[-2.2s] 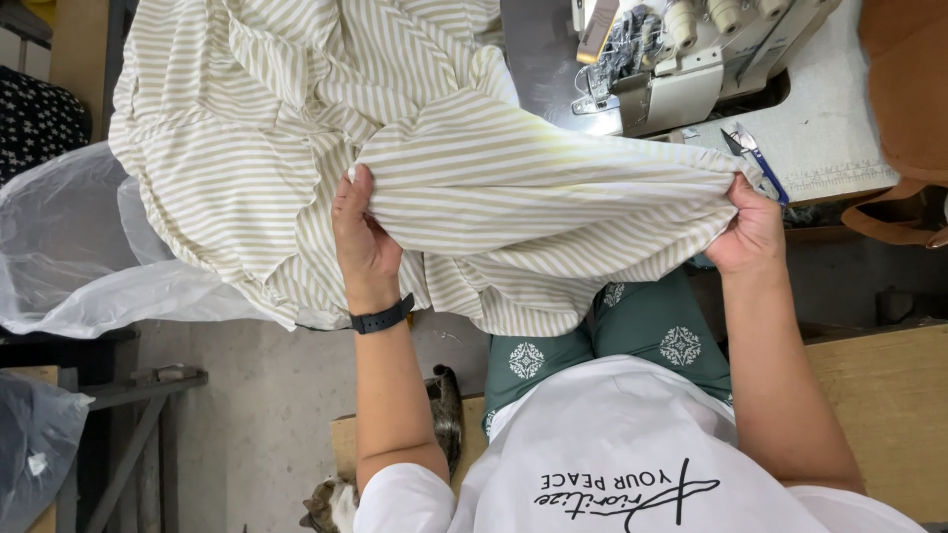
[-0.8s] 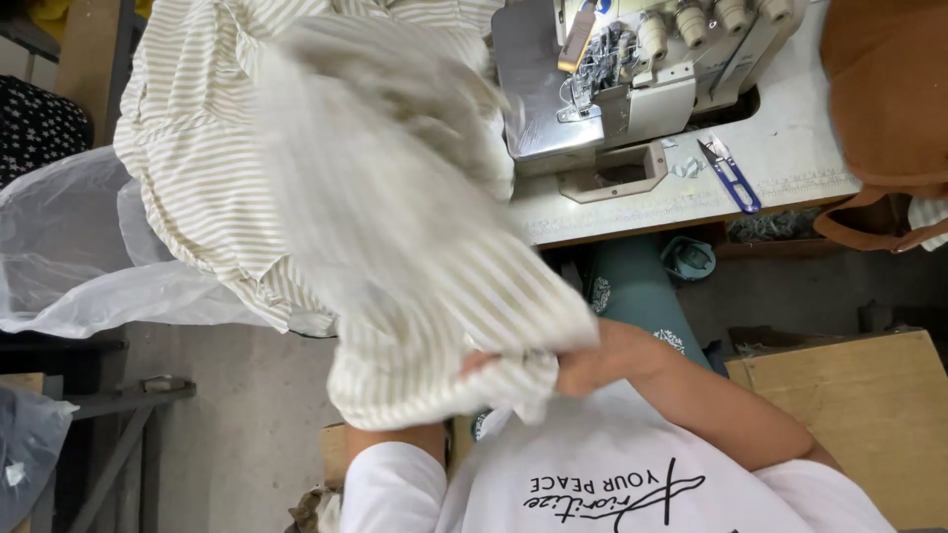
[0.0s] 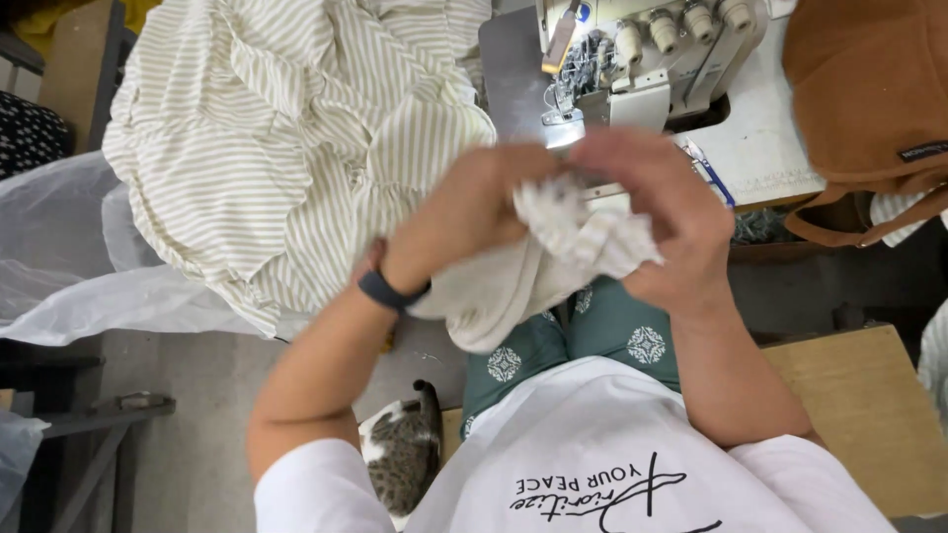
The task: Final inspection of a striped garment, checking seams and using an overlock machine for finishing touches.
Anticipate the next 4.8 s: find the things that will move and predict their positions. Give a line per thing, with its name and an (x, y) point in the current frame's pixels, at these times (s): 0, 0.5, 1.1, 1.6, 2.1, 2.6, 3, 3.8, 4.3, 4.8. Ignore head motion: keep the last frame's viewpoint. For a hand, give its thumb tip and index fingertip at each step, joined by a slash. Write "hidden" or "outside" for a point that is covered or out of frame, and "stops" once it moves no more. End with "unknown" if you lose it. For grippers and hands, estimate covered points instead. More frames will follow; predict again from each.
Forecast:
beige and white striped garment: (533, 259) (527, 151) (463, 237) (424, 230) (434, 239) (438, 232) (446, 229) (438, 224) (443, 234) (454, 231)
right hand: (569, 229)/(587, 164) (737, 191)/(738, 163) (652, 203)/(641, 175) (611, 224)/(605, 213) (605, 267)/(605, 255) (609, 285)/(615, 275) (614, 278)/(618, 270) (631, 257)/(642, 242) (645, 230)/(661, 218) (656, 242)/(672, 230)

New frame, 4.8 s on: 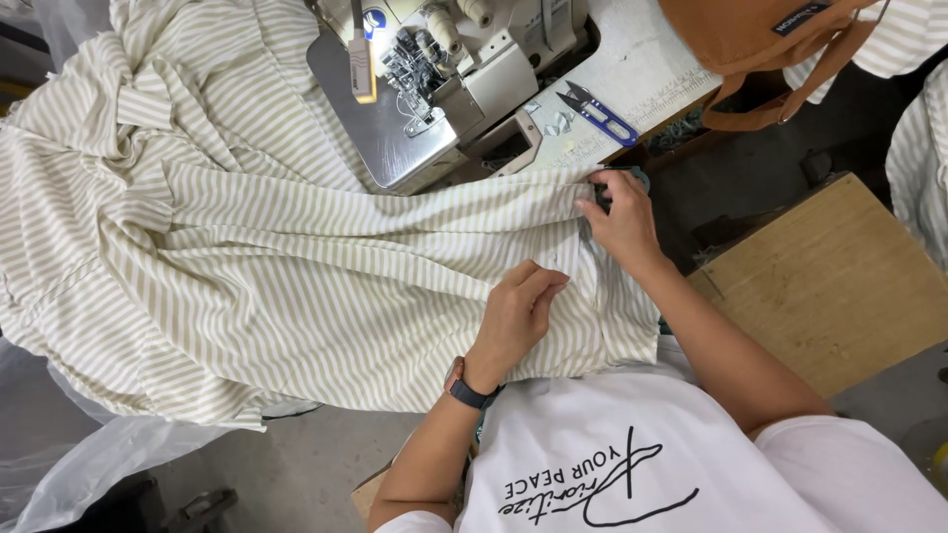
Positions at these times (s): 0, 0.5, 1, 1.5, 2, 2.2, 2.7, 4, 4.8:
beige and white striped garment: (370, 281) (356, 299) (306, 315) (292, 326) (336, 313) (334, 320) (363, 278) (316, 320) (310, 294)
left hand: (558, 281)/(565, 284) (553, 249)/(557, 247) (453, 246)/(455, 242) (416, 241)/(405, 232) (185, 262)/(165, 276) (113, 271)/(107, 281) (104, 178)/(93, 187) outside (391, 169)/(379, 161)
right hand: (579, 201)/(590, 183) (557, 224)/(544, 223) (500, 237)/(491, 254) (450, 251)/(461, 249) (473, 270)/(481, 267) (464, 299)/(470, 291) (512, 265)/(536, 232) (476, 278)/(480, 276) (447, 206)/(444, 159)

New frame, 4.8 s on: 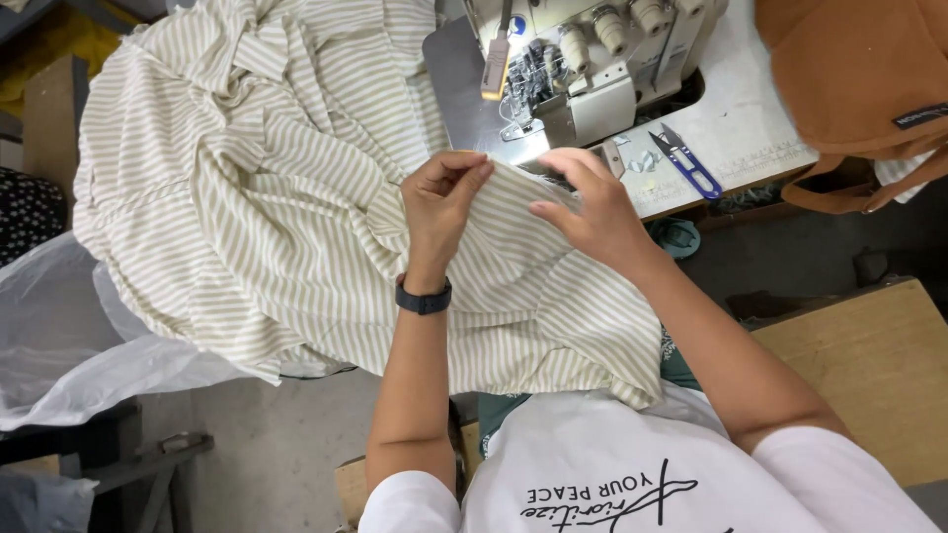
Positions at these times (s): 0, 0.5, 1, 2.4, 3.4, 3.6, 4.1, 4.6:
beige and white striped garment: (385, 259) (400, 262) (397, 242) (389, 240) (428, 243) (436, 247) (419, 248) (417, 242)
left hand: (494, 161)/(485, 152) (514, 180)/(512, 154) (511, 129)/(511, 128) (493, 138)/(507, 124) (319, 194)/(317, 177) (336, 120)/(321, 100) (496, 258)/(493, 260) (500, 270)/(512, 263)
right hand: (532, 209)/(540, 165) (523, 174)/(524, 171) (545, 129)/(550, 130) (550, 200)/(552, 218) (553, 277)/(559, 286) (566, 338)/(564, 322) (597, 346)/(605, 346) (535, 288)/(542, 277)

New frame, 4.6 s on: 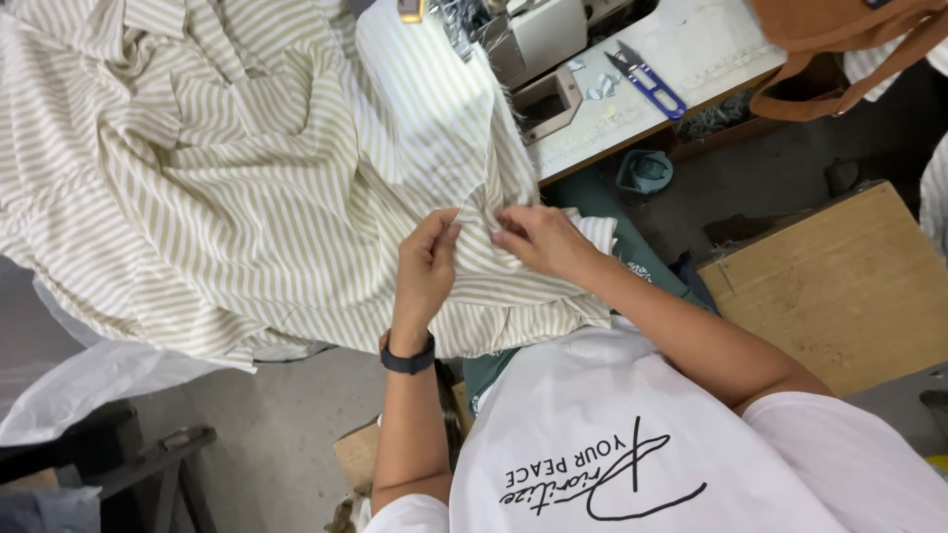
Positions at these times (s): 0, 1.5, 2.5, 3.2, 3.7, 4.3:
left hand: (456, 226)/(468, 218) (464, 196)/(463, 199) (504, 205)/(506, 180) (486, 161)/(482, 124) (481, 132)/(486, 116) (490, 148)/(491, 128)
right hand: (498, 241)/(505, 229) (491, 168)/(506, 151) (529, 219)/(522, 227) (497, 166)/(485, 168) (500, 140)/(485, 138) (495, 153)/(478, 141)

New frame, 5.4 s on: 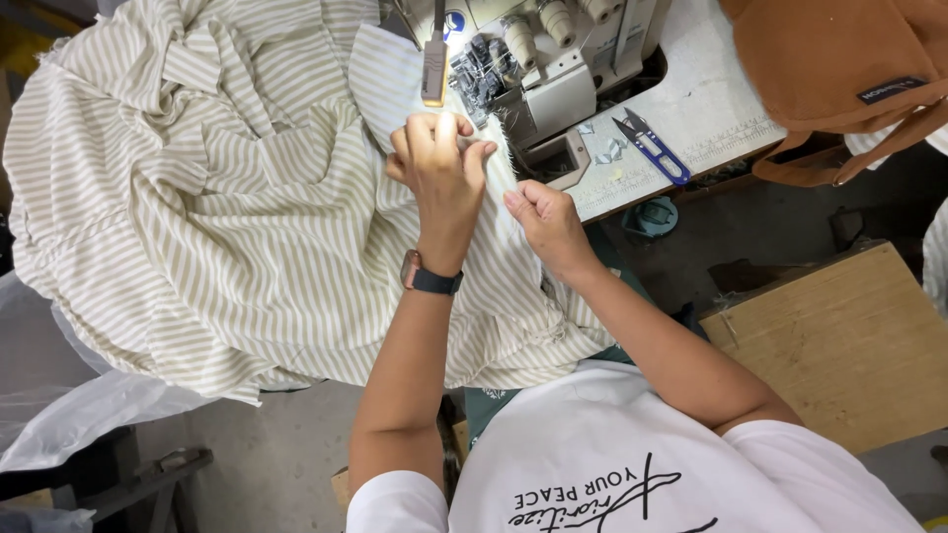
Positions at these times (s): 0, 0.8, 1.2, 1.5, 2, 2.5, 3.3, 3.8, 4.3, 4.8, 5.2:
beige and white striped garment: (378, 244) (375, 235) (371, 228) (374, 229) (420, 232) (407, 247) (398, 250) (402, 240) (406, 235) (405, 239) (394, 239)
left hand: (495, 143)/(472, 140) (495, 153)/(491, 126) (493, 151)/(488, 119) (483, 149)/(468, 136) (409, 197)/(374, 178) (231, 199)/(224, 197) (501, 251)/(485, 238) (483, 209)/(489, 202) (511, 208)/(509, 198) (516, 222)/(519, 206) (483, 201)/(488, 185)
right hand: (510, 193)/(514, 218) (510, 173)/(502, 192) (506, 166)/(500, 189) (501, 159)/(502, 184) (513, 223)/(514, 225) (506, 413)/(485, 380) (519, 251)/(528, 248) (519, 194)/(530, 176) (520, 198)/(511, 194) (519, 195)/(512, 200) (506, 187)/(508, 196)

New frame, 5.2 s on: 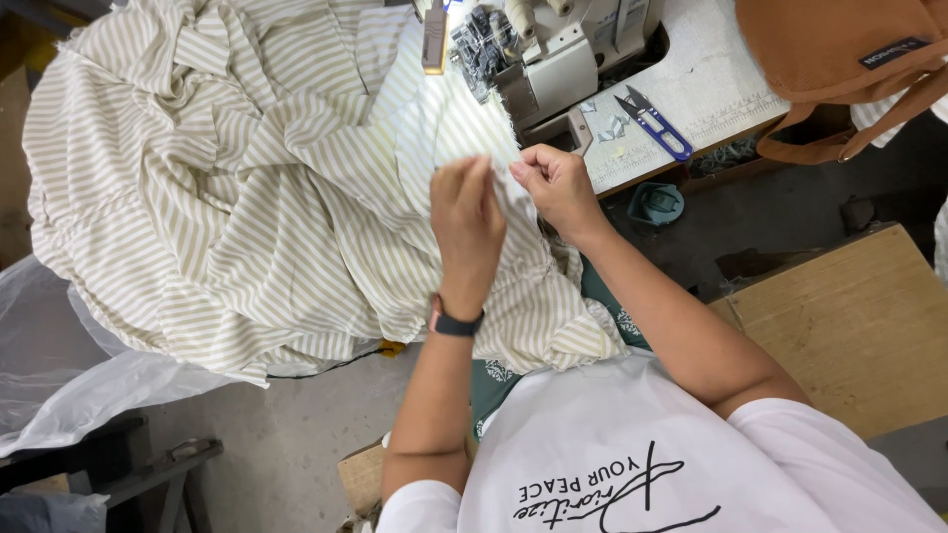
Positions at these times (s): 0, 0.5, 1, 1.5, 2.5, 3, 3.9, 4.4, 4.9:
beige and white striped garment: (400, 215) (402, 203) (400, 207) (404, 188) (403, 203) (401, 206) (402, 201) (401, 201) (389, 198)
left hand: (488, 175)/(493, 159) (493, 150)/(499, 116) (489, 129)/(493, 102) (432, 192)/(421, 178) (499, 186)/(492, 174) (461, 182)/(462, 167) (491, 142)/(489, 110) (481, 136)/(489, 113) (473, 139)/(486, 131)
right hand: (511, 164)/(514, 173) (513, 155)/(513, 168) (507, 136)/(506, 151) (509, 148)/(512, 155) (512, 155)/(515, 163) (513, 154)/(517, 163) (519, 155)/(515, 162) (513, 152)/(510, 158) (506, 135)/(505, 144)

